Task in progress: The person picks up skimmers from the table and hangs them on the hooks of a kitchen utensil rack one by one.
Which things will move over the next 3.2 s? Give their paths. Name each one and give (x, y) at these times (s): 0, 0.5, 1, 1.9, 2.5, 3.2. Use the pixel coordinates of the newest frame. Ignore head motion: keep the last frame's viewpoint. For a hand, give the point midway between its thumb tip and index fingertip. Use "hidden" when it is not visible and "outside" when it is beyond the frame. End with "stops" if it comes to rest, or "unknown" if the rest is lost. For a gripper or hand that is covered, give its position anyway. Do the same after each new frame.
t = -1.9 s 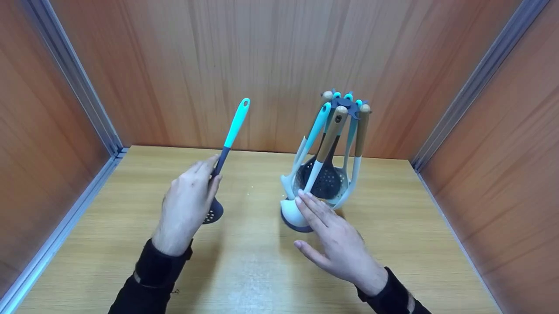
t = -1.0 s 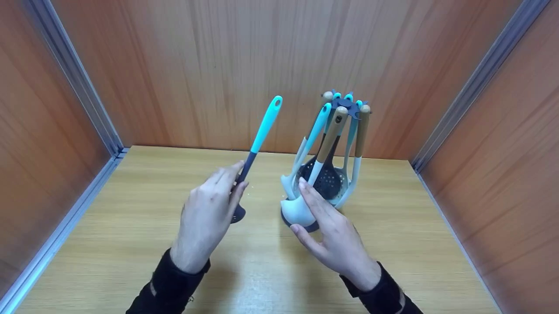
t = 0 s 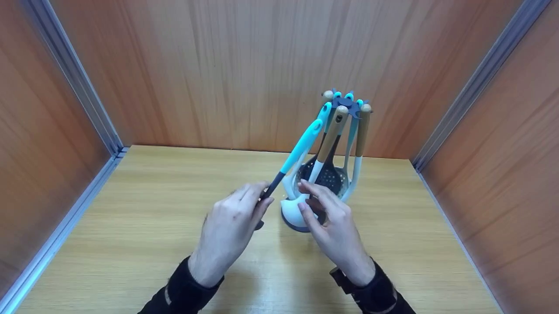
dark skimmer with turquoise handle: (279, 178) (289, 187) (298, 196) (303, 199) (328, 187) (350, 179)
left hand: (267, 194) (274, 203) (283, 209) (290, 214) (281, 204) (270, 194)
right hand: (295, 194) (293, 195) (293, 198) (302, 197) (325, 185) (347, 175)

